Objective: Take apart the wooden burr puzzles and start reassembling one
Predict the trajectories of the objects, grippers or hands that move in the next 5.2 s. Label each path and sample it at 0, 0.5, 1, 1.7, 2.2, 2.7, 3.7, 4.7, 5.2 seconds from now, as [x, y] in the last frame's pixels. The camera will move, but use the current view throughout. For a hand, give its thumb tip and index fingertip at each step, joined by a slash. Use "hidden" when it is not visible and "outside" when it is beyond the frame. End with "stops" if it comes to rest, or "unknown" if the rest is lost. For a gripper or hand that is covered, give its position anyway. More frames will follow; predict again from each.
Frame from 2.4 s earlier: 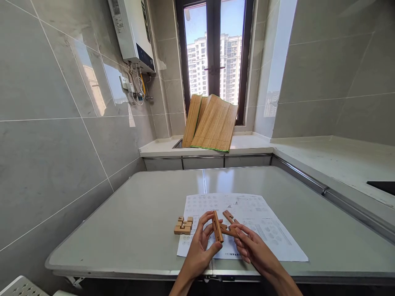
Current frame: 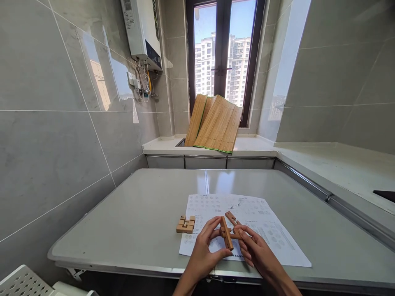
wooden puzzle slat: [226, 234] [234, 239] [233, 240] [233, 241] [233, 243] [234, 242] [255, 228] [250, 238] [256, 246]
notched wooden puzzle piece with dark mark: [231, 234] [227, 237] [226, 239] [226, 240] [226, 241] [226, 241] [247, 228] [241, 234] [240, 240]
flat notched wooden puzzle piece: [233, 219] [233, 219] [233, 219] [233, 219] [233, 219] [233, 219] [236, 223] [248, 221] [252, 233]
left hand: [231, 255]/[223, 219] [240, 264]/[223, 216] [241, 266]/[224, 216] [240, 267]/[225, 219] [238, 268]/[227, 220] [239, 270]/[227, 220] [231, 225]/[228, 224] [243, 208]/[242, 213] [253, 214]/[257, 222]
right hand: [239, 230]/[233, 230] [237, 233]/[231, 232] [236, 235]/[231, 236] [235, 234]/[230, 237] [234, 235]/[231, 244] [236, 235]/[232, 242] [261, 227]/[255, 230] [257, 235]/[255, 241] [256, 237]/[251, 242]

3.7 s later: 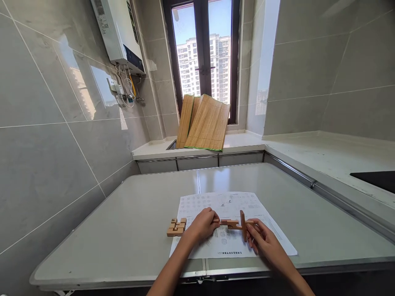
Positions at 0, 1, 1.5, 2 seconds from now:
wooden puzzle slat: [243, 225] [237, 237] [243, 244] [244, 248]
notched wooden puzzle piece with dark mark: [236, 226] [229, 233] [228, 239] [228, 237]
flat notched wooden puzzle piece: [226, 222] [233, 220] [237, 232] [236, 240]
left hand: [221, 225]/[219, 225] [227, 208]/[228, 213] [237, 213]/[244, 220] [236, 221]/[241, 226]
right hand: [248, 224]/[244, 227] [243, 233]/[243, 238] [242, 235]/[239, 240] [242, 236]/[238, 240]

